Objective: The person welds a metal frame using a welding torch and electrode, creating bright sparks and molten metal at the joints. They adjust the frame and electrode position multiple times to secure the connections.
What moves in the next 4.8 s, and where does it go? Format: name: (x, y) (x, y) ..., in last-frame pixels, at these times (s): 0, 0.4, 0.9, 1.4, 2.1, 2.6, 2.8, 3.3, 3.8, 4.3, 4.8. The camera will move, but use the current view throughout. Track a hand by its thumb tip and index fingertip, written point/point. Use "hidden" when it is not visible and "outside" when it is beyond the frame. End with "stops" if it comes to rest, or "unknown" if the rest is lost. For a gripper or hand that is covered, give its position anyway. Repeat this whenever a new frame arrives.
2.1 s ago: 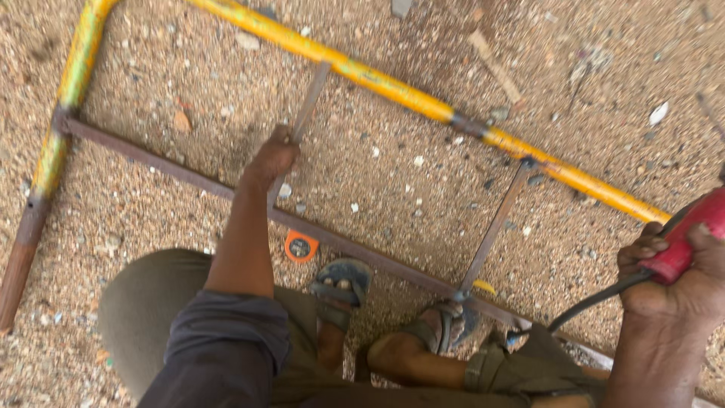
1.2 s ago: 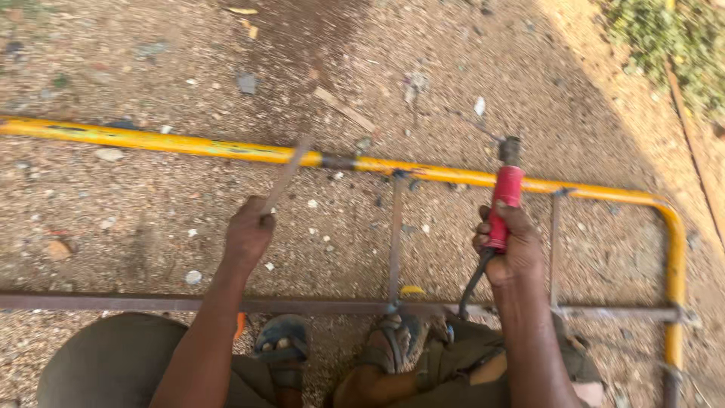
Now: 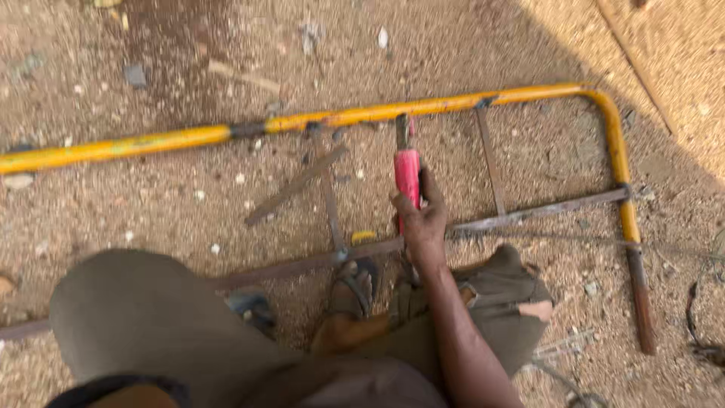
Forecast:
red welding electrode holder: (408, 176) (406, 173) (391, 173) (382, 184) (372, 186) stops
left hand: (235, 360)/(239, 325) (301, 166)/(291, 150) (289, 182)/(292, 174) (277, 189)/(290, 184) (289, 187)/(290, 184) (289, 185)/(289, 185) (285, 185)/(289, 186) (284, 182)/(288, 182) (285, 179)/(291, 176) (286, 181)/(291, 175) (286, 182)/(291, 182)
right hand: (397, 197)/(420, 170) (396, 198)/(425, 165) (382, 195)/(414, 164) (371, 202)/(404, 176) (364, 203)/(393, 173) (365, 202)/(390, 171) (365, 203)/(390, 174) stops

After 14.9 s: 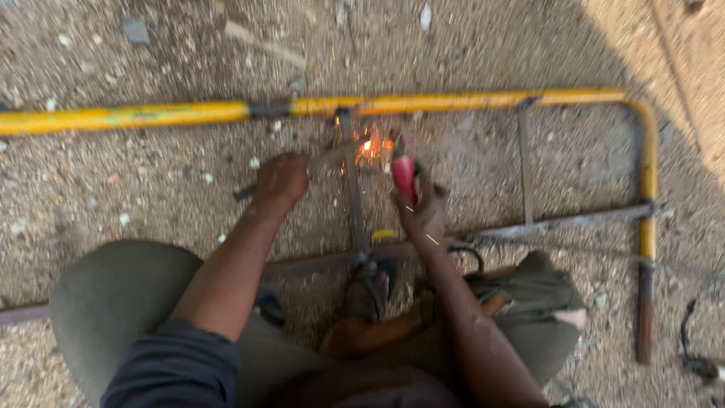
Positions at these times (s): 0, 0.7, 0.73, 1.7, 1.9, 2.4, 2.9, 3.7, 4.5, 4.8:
red welding electrode holder: (404, 178) (416, 153) (416, 152) (443, 163) (447, 163) (446, 163) (441, 165) stops
short flat metal bar: (301, 167) (228, 100) (204, 87) (152, 244) (158, 242) (147, 203) (159, 210) (164, 232) (135, 248) (157, 237)
left hand: (299, 168)/(307, 163) (246, 108)/(232, 118) (223, 104)/(211, 115) (156, 213)/(162, 232) (155, 211)/(164, 230) (156, 199)/(161, 203) (159, 245)/(162, 251) (166, 266)/(167, 259) (123, 251)/(131, 255) (159, 267)/(159, 270)
right hand: (393, 188)/(420, 156) (411, 165)/(427, 142) (410, 165)/(424, 142) (439, 173)/(449, 155) (442, 174)/(452, 157) (441, 175)/(457, 154) (436, 177)/(446, 159) (433, 179)/(441, 161) (434, 180)/(454, 157) (433, 180)/(444, 160)

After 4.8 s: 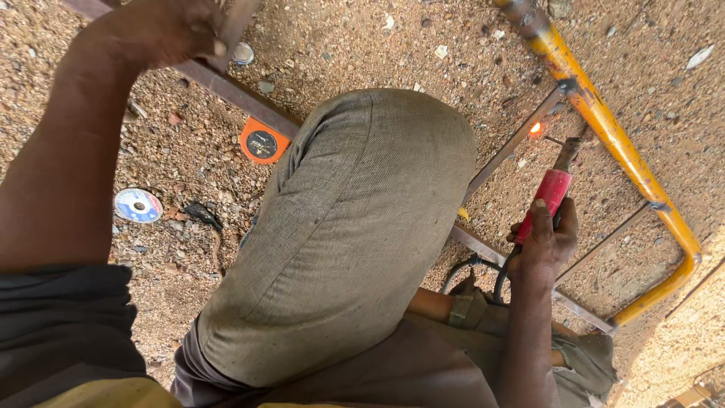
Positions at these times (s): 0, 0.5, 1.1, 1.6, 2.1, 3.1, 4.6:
red welding electrode holder: (549, 195) (546, 194) (545, 193) (545, 194) (546, 194) (555, 186) (492, 168)
short flat metal bar: (242, 14) outside outside (243, 19) (249, 11) outside (417, 72)
left hand: (222, 51)/(217, 52) (229, 48)/(232, 40) (230, 51)/(226, 50) (223, 42)/(208, 30) (235, 46)/(222, 15) outside (414, 71)/(412, 69)
right hand: (540, 204)/(556, 192) (536, 203)/(563, 194) (534, 201)/(557, 188) (535, 202)/(560, 192) (534, 201)/(558, 190) (569, 196)/(551, 179) (481, 172)/(507, 166)

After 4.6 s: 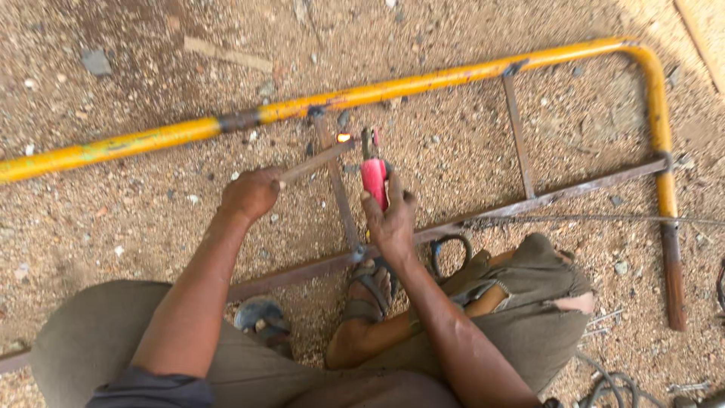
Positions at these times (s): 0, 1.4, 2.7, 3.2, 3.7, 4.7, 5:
right hand: (366, 191)/(387, 166) (373, 187)/(393, 165) (373, 187)/(388, 158) (370, 189)/(387, 160) (372, 185)/(393, 159) (370, 184)/(385, 153) (380, 184)/(391, 161)

